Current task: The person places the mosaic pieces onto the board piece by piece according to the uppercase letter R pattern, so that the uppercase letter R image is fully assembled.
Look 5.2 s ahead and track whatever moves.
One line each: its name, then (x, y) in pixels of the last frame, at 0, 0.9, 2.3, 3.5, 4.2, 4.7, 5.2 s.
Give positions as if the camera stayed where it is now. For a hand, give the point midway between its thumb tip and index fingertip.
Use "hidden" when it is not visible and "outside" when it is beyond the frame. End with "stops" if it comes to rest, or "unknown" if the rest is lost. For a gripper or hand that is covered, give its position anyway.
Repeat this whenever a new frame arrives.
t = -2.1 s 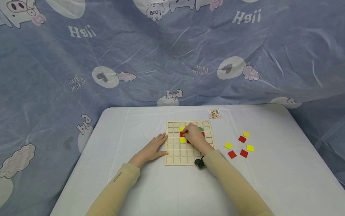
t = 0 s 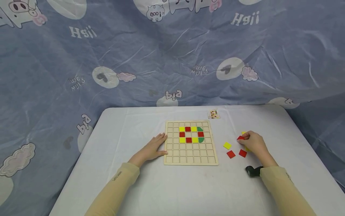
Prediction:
red square tile: (240, 138) (191, 141) (182, 146) stops
yellow square tile: (227, 146) (227, 146) hidden (226, 146) (195, 145) (182, 152) (182, 153)
right hand: (245, 141) (196, 141) (211, 137) (229, 146) (199, 144) (186, 151) (186, 153)

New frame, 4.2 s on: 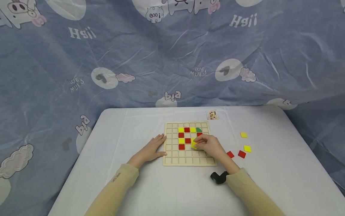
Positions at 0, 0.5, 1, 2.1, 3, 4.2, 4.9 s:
yellow square tile: (194, 145) (181, 153) stops
red square tile: (231, 155) (231, 155) (231, 155) (229, 155) (224, 150) (182, 159) (182, 160)
right hand: (198, 145) (185, 152) (185, 153) (230, 151) (225, 152) (185, 158) (185, 160)

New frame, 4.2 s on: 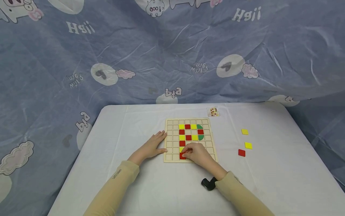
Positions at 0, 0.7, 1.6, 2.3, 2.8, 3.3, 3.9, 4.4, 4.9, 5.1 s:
yellow square tile: (249, 145) (249, 145) hidden (249, 144) (238, 140) (203, 140) (189, 143) stops
right hand: (186, 155) (186, 157) (234, 138) (251, 146) (240, 143) (208, 141) (193, 142) (195, 143) (225, 140) (237, 144)

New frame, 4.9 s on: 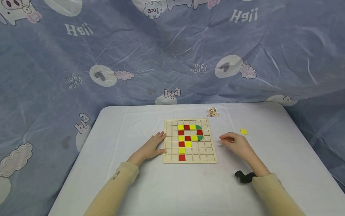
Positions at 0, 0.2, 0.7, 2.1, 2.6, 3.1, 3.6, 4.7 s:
red square tile: (241, 153) (241, 153) (241, 152) (198, 147) (196, 150) stops
right hand: (224, 140) (236, 144) (244, 153) (202, 147) (198, 149) (206, 143) (241, 128) (241, 135)

